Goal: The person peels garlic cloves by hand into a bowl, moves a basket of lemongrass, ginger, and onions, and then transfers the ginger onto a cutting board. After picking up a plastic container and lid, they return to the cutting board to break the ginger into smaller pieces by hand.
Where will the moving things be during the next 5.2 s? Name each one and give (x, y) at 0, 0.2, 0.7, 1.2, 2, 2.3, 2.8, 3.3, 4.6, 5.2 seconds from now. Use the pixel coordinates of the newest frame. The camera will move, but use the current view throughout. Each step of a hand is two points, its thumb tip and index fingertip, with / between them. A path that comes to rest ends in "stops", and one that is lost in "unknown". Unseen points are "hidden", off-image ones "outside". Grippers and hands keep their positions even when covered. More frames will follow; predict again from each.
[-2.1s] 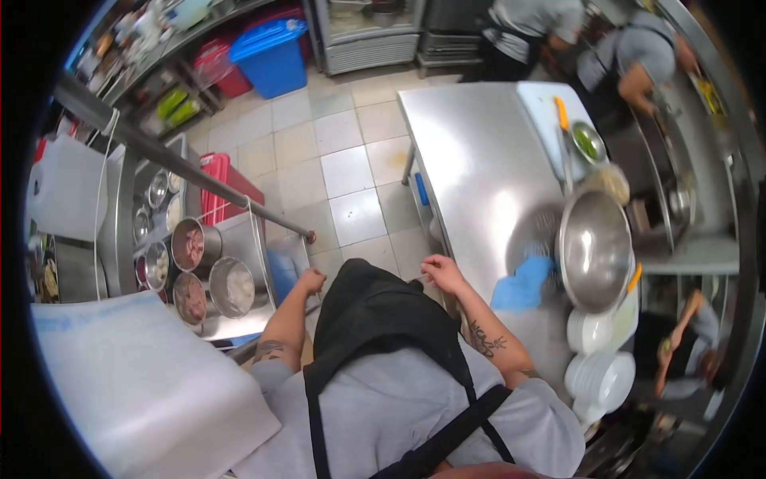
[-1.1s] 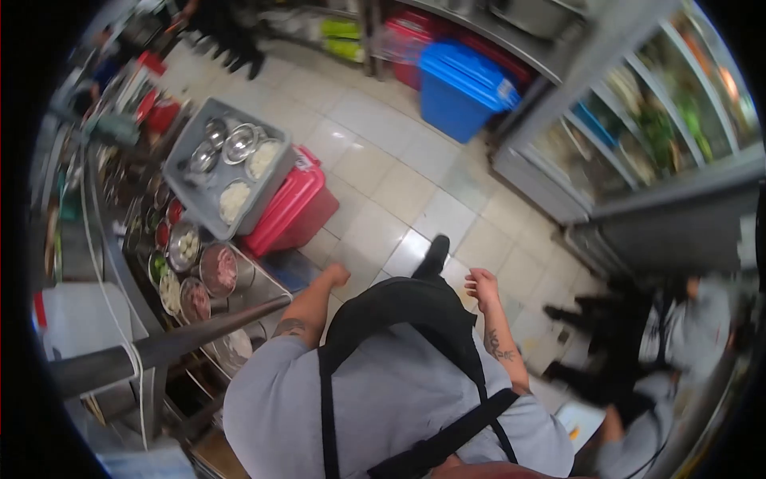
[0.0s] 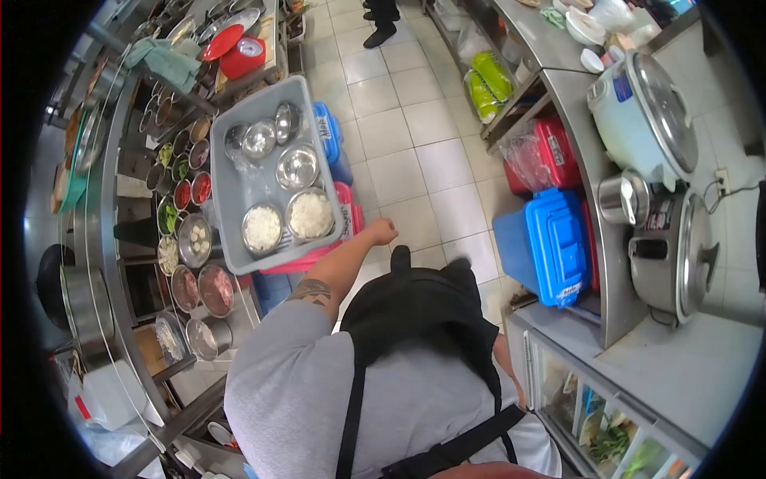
bunch of lemongrass: hidden hidden hidden hidden hidden hidden hidden outside outside (302, 27)
large branched ginger root: hidden hidden hidden hidden hidden hidden hidden hidden outside (309, 8)
left hand: (395, 233)/(388, 233) (394, 220)/(385, 223) (387, 205)/(384, 218) (371, 126)/(364, 132) (445, 28)/(439, 31) (441, 16)/(438, 20) outside/(406, 2) (366, 2)/(366, 8) outside (281, 42)/(279, 50)
right hand: (483, 332)/(481, 335) (496, 292)/(493, 295) (503, 120)/(503, 121) (470, 79)/(470, 83) outside/(466, 2) outside outside outside (300, 22)/(305, 24) (325, 16)/(330, 16)

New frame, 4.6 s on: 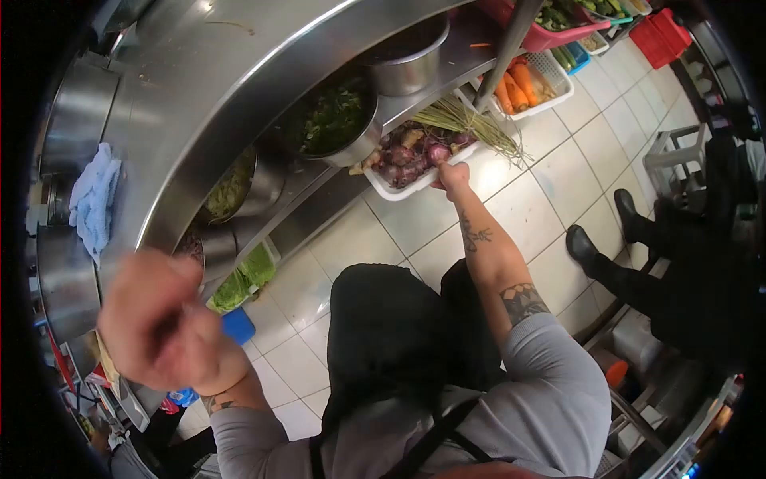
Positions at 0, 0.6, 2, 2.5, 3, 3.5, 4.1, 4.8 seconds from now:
white plastic basket: (421, 146) (422, 182) (343, 47) (265, 30) (258, 24) (265, 34) (272, 31) (274, 31)
bunch of lemongrass: (464, 122) (440, 158) outside outside outside outside outside outside
large branched ginger root: (369, 160) (413, 226) (119, 36) (146, 29) (153, 26) (176, 64) (181, 64) (182, 82)
left hand: (224, 304)/(187, 246) (331, 166)/(330, 163) (196, 64)/(196, 86) (191, 7)/(193, 14) (121, 112)/(131, 118) (167, 112)/(195, 112) (186, 86)/(193, 81) outside
right hand: (437, 158)/(440, 169) (489, 202)/(498, 208) outside outside/(292, 11) outside/(314, 15) outside outside outside

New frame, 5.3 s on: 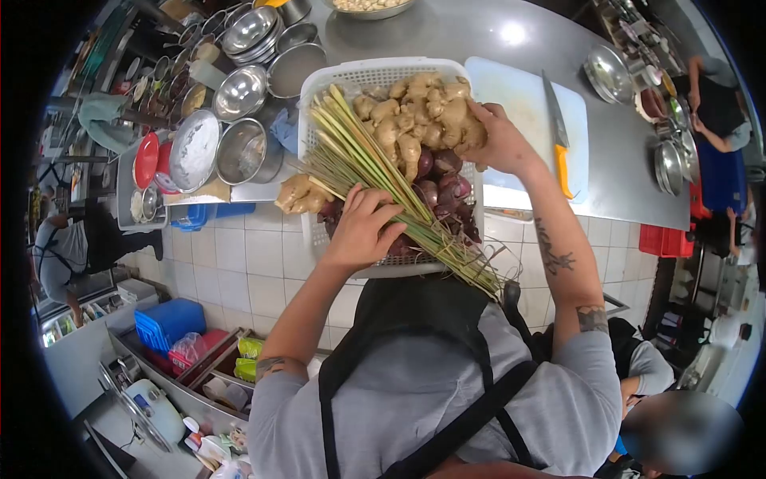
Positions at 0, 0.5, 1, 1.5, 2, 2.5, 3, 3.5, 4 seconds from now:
knobby ginger piece: (461, 123) (511, 110) stops
branched ginger piece: (389, 123) (389, 123) (389, 123) (391, 105) (523, 115) (537, 116) stops
medium ginger piece: (425, 93) (425, 93) (425, 93) (425, 93) (425, 93) (425, 93) (412, 97) (545, 149) (532, 156)
large branched ginger root: (303, 194) (303, 194) (303, 194) (303, 194) (303, 194) (303, 194) (310, 188) (295, 191) (459, 84)
left hand: (402, 226)/(400, 210) (393, 222)/(392, 196) (394, 217)/(393, 188) (395, 220)/(394, 193) (396, 217)/(397, 191) (392, 218)/(392, 193) (307, 197)/(292, 175) (273, 202)/(267, 185) (438, 92)/(430, 70)
right hand: (471, 151)/(477, 100) (502, 135)/(524, 107) (452, 159)/(470, 149) (415, 106)/(430, 91) (538, 118)/(551, 116) (567, 155)/(570, 150) (401, 120)/(424, 71) (530, 148)/(568, 138) (519, 157)/(548, 143)

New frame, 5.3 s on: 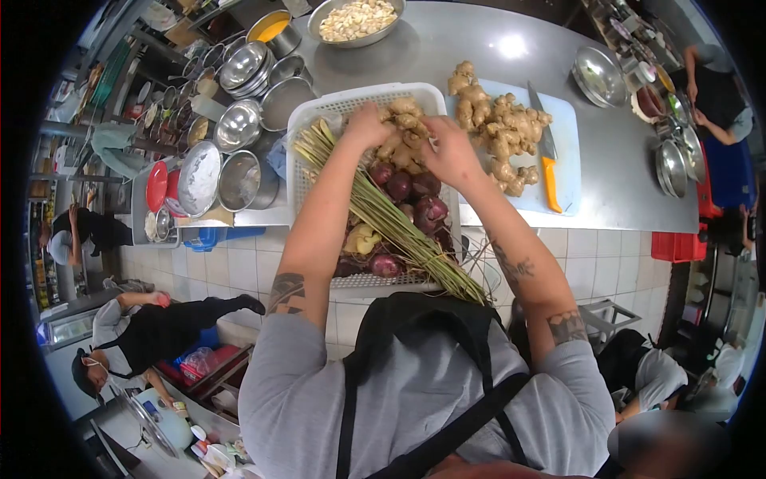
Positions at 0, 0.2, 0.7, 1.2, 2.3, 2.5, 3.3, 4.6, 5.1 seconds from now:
large knobby ginger root: (401, 141) (395, 138) (409, 138) (360, 116) (508, 134) stops
small ginger knob: (421, 139) (410, 138) (446, 142) (443, 155) (551, 154) (549, 172) (559, 180) hidden hidden
lumpy ginger piece: hidden hidden (408, 129) (408, 129) (408, 129) (414, 135) (412, 153) (469, 153) (468, 159)
left hand: (392, 124)/(377, 109) (393, 129)/(382, 112) (400, 146)/(392, 121) (352, 109)/(339, 103) (371, 72)/(390, 46) (423, 150)/(408, 128) (432, 144)/(423, 133) (486, 132)/(471, 103) (290, 179)/(283, 170)
right hand: (426, 140)/(426, 125) (403, 139)/(410, 117) (448, 133)/(454, 124) (425, 161)/(440, 133) (550, 143)/(565, 140) (561, 147)/(561, 149) (556, 173)/(568, 169) (550, 200)/(558, 188) (494, 197)/(493, 194)

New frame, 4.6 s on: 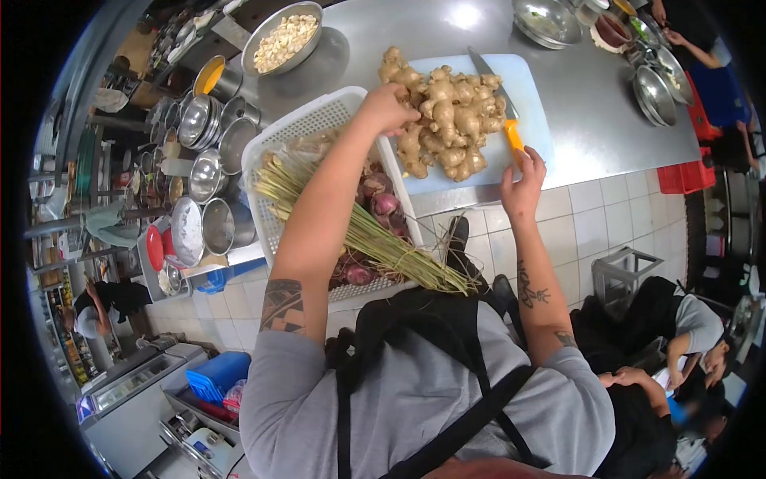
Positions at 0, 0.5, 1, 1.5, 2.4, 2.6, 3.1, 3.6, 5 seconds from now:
white plastic basket: (335, 198) (335, 198) (333, 201) (337, 196) (334, 196) (334, 195) (337, 205) (338, 210) (341, 226)
bunch of lemongrass: (359, 230) (359, 230) (359, 230) (340, 226) (360, 233) (360, 233) (360, 233) (360, 233) (367, 239)
left hand: (418, 116)/(399, 90) (248, 219)/(241, 211) (276, 247)/(272, 242) (281, 225)/(273, 218) (284, 229)/(280, 227) (284, 230)/(280, 229) (275, 227)/(280, 224) (276, 232)/(273, 223) (280, 267)/(289, 265)
right hand: (513, 167)/(518, 151) (435, 184)/(435, 180) (385, 243)/(404, 205) (393, 287)/(382, 245) (449, 243)/(465, 229) (436, 248)/(449, 233) (415, 251)/(424, 239) (414, 244)/(422, 237) (398, 191)/(408, 196)

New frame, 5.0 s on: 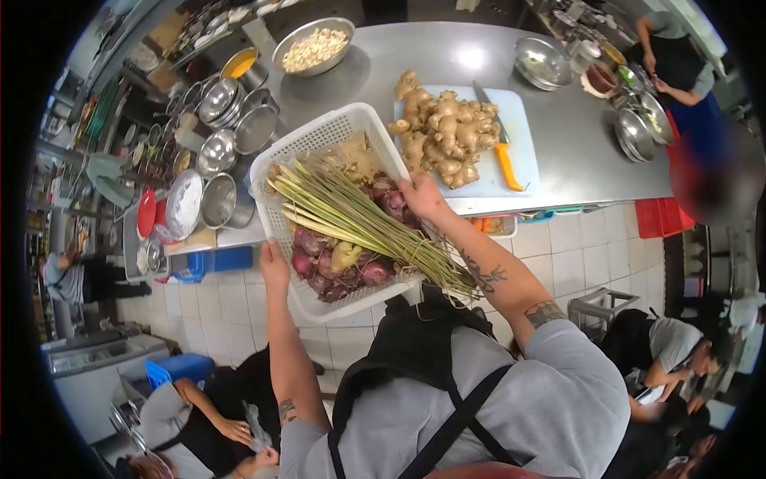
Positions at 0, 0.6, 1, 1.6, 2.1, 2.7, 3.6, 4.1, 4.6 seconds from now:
white plastic basket: (341, 213) (348, 287) (375, 302) (364, 250) (355, 225) (336, 248) stops
bunch of lemongrass: (365, 225) (357, 295) (384, 303) (376, 250) (376, 216) (367, 221) (367, 221) hidden hidden
left hand: (274, 243)/(282, 246) (308, 329)/(315, 333) (342, 331)/(346, 339) (339, 264)/(338, 263) (362, 314)/(365, 316) (368, 263)/(366, 259) (240, 331)/(239, 327) (103, 327)/(104, 308) (109, 385)/(108, 371)
right hand: (401, 184)/(407, 193) (408, 257)/(415, 263) (417, 277)/(421, 280) (406, 238)/(408, 240) (399, 206)/(401, 203) (395, 214)/(400, 209) (145, 378)/(140, 371) (120, 272)/(128, 273) (113, 359)/(127, 354)

